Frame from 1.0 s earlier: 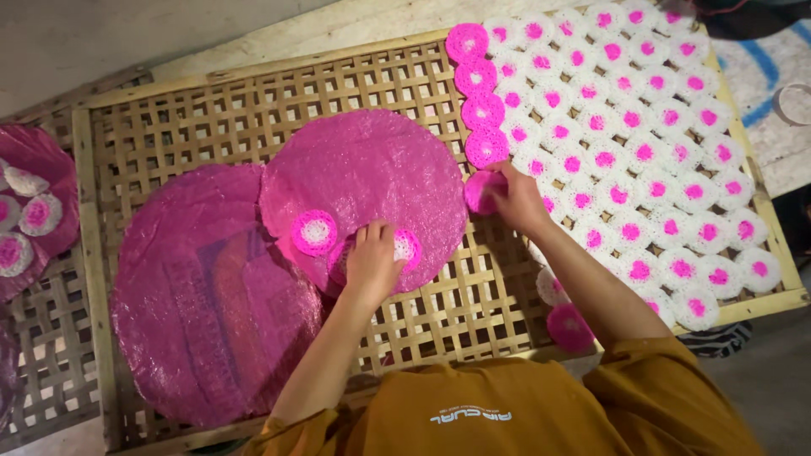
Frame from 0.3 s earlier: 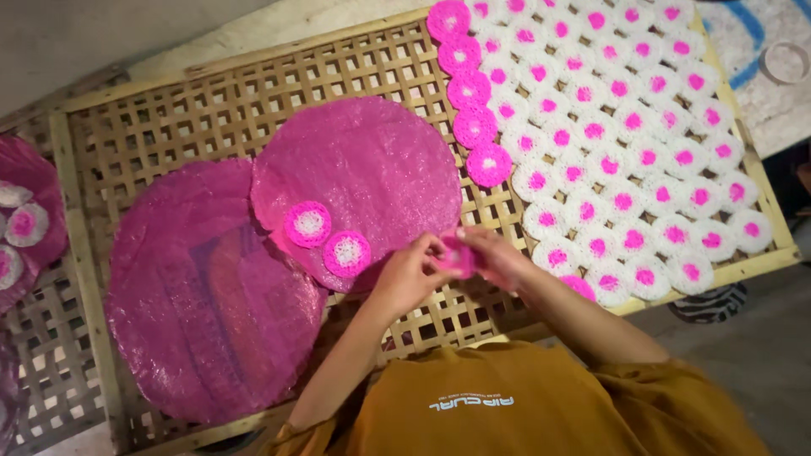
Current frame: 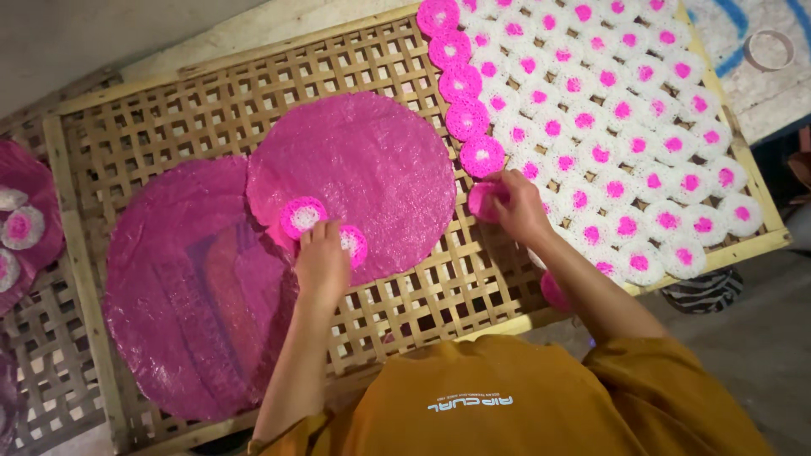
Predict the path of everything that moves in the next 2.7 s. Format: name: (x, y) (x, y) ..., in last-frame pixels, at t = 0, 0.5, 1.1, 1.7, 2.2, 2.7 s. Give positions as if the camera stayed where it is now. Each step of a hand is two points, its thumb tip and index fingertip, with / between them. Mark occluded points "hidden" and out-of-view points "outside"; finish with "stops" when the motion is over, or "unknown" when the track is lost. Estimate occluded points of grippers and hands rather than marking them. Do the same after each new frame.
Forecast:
pink round cracker with white center: (346, 247) (383, 270) (503, 231) (505, 218) stops
pink round cracker with white center: (304, 218) (304, 218) (309, 218) (429, 264) (519, 248) (515, 232)
round bright pink plastic sheet: (352, 185) (352, 185) (352, 185) (352, 185) (372, 189) (251, 264)
left hand: (341, 251)/(335, 219) (388, 283)/(385, 272) (309, 230)/(289, 203) (409, 290)/(403, 258) (300, 220)/(284, 194) (165, 322)/(146, 296)
right hand: (491, 198)/(483, 183) (451, 256)/(440, 252) (508, 227)/(506, 207) (441, 257)/(430, 251) (520, 241)/(532, 225) (500, 238)/(503, 217)

